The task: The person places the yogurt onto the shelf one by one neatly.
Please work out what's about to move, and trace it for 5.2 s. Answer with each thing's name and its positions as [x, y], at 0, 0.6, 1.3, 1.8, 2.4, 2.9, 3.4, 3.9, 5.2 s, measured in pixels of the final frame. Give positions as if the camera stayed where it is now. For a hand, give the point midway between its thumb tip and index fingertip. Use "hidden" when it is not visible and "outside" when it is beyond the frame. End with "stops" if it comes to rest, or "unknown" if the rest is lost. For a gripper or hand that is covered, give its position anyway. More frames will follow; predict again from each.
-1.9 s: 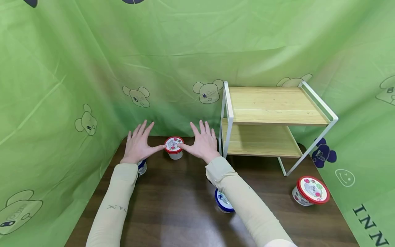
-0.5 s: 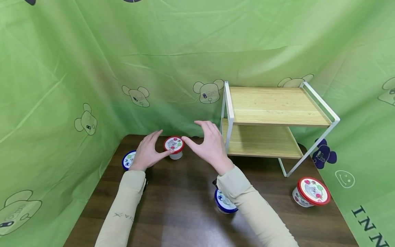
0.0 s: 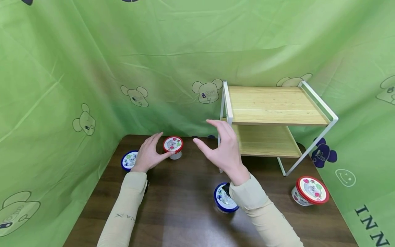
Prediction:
right hand: [204, 131] [238, 127] [287, 119] [320, 114] [326, 112] [332, 109] [329, 112] stops

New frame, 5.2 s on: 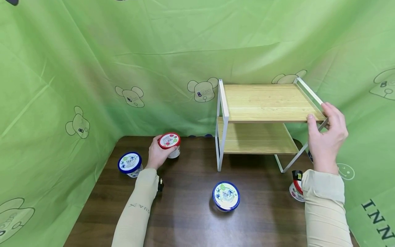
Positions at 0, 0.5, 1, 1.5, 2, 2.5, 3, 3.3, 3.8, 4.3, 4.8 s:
strawberry yogurt tub with red lid: [170, 145] [171, 144] [172, 144] [175, 142] [179, 139] [183, 139] [183, 138] [184, 138] [185, 137] [187, 139] [191, 139]
left hand: [171, 141] [171, 140] [171, 138] [176, 137] [180, 137] [184, 137] [185, 138] [186, 137] [189, 138] [192, 139] [195, 137]

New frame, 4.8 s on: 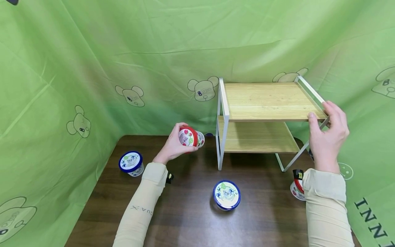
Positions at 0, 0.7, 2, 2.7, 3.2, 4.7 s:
strawberry yogurt tub with red lid: [191, 138] [195, 137] [195, 139] [197, 138] [197, 138] [203, 137]
left hand: [195, 136] [198, 136] [199, 136] [200, 133] [199, 133] [205, 133]

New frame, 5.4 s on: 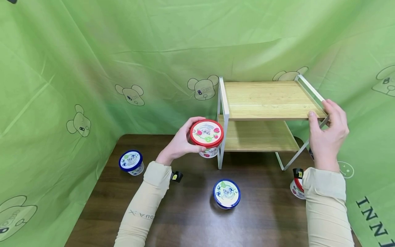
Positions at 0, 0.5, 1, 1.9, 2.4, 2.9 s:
strawberry yogurt tub with red lid: [207, 138] [214, 140] [219, 140] [236, 141] [244, 135] [247, 125]
left hand: [209, 133] [216, 135] [221, 136] [238, 137] [245, 130] [247, 118]

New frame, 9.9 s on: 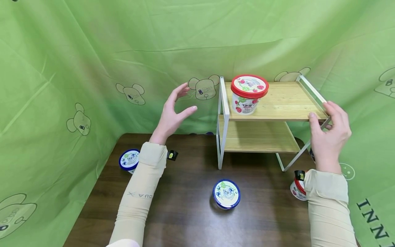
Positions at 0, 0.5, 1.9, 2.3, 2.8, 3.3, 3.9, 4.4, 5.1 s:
left hand: [195, 95] [182, 105] [148, 120] [144, 126] [142, 134] [137, 140] [131, 146] [132, 152] [129, 157]

